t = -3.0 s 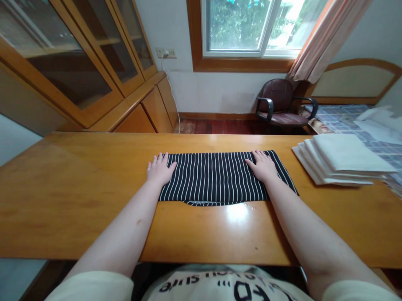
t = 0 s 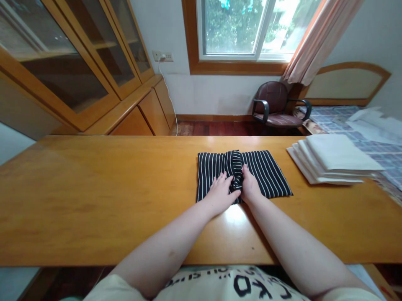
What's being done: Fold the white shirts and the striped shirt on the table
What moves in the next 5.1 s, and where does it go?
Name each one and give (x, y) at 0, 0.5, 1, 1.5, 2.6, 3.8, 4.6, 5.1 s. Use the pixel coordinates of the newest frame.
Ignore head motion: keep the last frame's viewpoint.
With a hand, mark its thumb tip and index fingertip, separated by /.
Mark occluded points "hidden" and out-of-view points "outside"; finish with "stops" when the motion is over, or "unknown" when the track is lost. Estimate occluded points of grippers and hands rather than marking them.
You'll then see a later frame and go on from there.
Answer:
black shirt with white stripes: (239, 173) (236, 176) (233, 180) (223, 186) (221, 188) (217, 187) (216, 171) (220, 161)
left hand: (241, 192)/(235, 177) (208, 180)/(205, 162) (223, 207)/(221, 181) (192, 173)/(193, 175) (214, 211)/(222, 182) (208, 190)/(214, 182) (194, 172)/(209, 175) (203, 174)/(198, 160)
right hand: (243, 165)/(232, 167) (235, 174)/(241, 161) (235, 168)/(238, 165) (232, 171)/(239, 178) (229, 175)/(231, 177) (242, 231)/(226, 213) (245, 175)/(242, 172) unknown

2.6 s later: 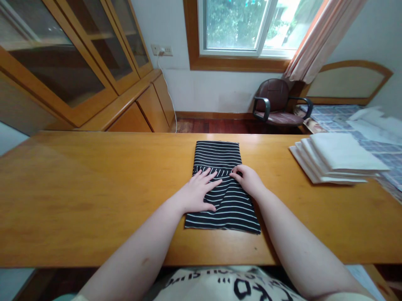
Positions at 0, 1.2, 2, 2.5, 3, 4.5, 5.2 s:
black shirt with white stripes: (222, 187) (218, 186) (218, 170) (222, 160) (220, 161) (213, 176) (212, 178)
left hand: (216, 210)/(223, 181) (209, 188)/(215, 181) (195, 171)/(210, 174) (203, 172)/(199, 158) (199, 172)/(199, 155) (210, 180)/(206, 163) (209, 177)/(194, 161)
right hand: (230, 173)/(232, 176) (244, 230)/(227, 212) (248, 173)/(244, 171) unknown

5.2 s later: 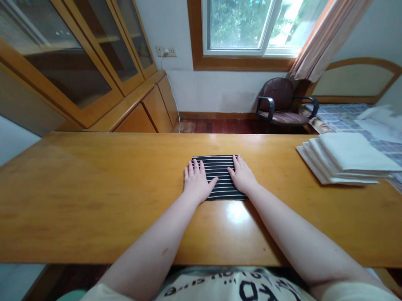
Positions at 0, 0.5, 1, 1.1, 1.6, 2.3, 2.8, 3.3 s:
black shirt with white stripes: (220, 177) (220, 177) (220, 177) (220, 177) (220, 177) (223, 178) (223, 180) (224, 194)
left hand: (216, 177)/(201, 161) (222, 164)/(217, 155) unknown
right hand: (226, 168)/(231, 156) (229, 167)/(233, 156) (227, 167)/(233, 155) (221, 169)/(228, 154) (223, 181)/(232, 163) (244, 165)/(244, 158) (244, 165)/(239, 162) (237, 176)/(232, 174)

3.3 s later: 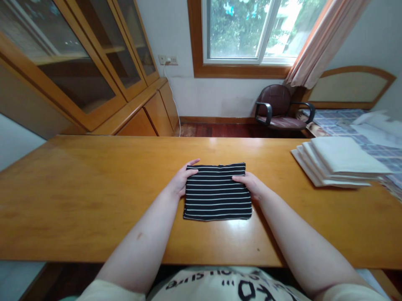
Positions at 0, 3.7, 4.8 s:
black shirt with white stripes: (217, 192) (358, 159) (356, 158)
right hand: (233, 178)/(228, 175) (320, 144)/(326, 139) (346, 140)/(357, 133)

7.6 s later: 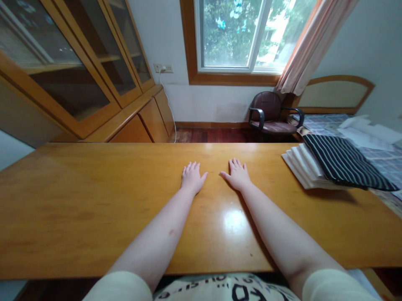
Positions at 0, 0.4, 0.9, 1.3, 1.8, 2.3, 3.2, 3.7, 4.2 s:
black shirt with white stripes: (342, 161) (342, 161) (342, 152) (313, 136) (220, 184) (236, 177) (224, 181) (227, 178) (234, 186)
left hand: (207, 174)/(199, 164) (213, 188)/(216, 185) (214, 188)/(219, 189) (214, 186)/(219, 185) (209, 182)/(210, 177) (207, 183)/(208, 167) (176, 163)/(176, 166) (211, 190)/(205, 168) (142, 170)/(136, 162)
right hand: (221, 172)/(230, 161) (261, 151)/(260, 149) (326, 158)/(339, 156) (332, 134)/(333, 146) (228, 194)/(229, 178) (275, 168)/(280, 162) (259, 165)/(255, 167) (234, 183)/(233, 183) (304, 161)/(289, 157)

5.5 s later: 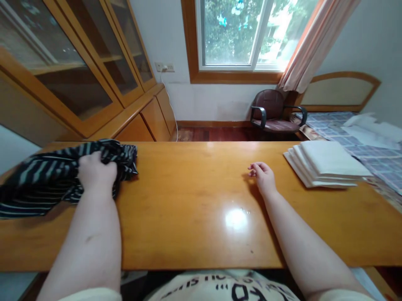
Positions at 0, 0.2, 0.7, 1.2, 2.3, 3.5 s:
black shirt with white stripes: (107, 180) (94, 180) (90, 181) stops
white shirt: (332, 159) (332, 159) (336, 157) (241, 173) (226, 195) (203, 204)
right hand: (253, 164)/(252, 167) (266, 162)/(264, 163) (309, 153)/(314, 159) (253, 167)/(252, 161) (253, 167)/(251, 168) (288, 168)/(286, 169)

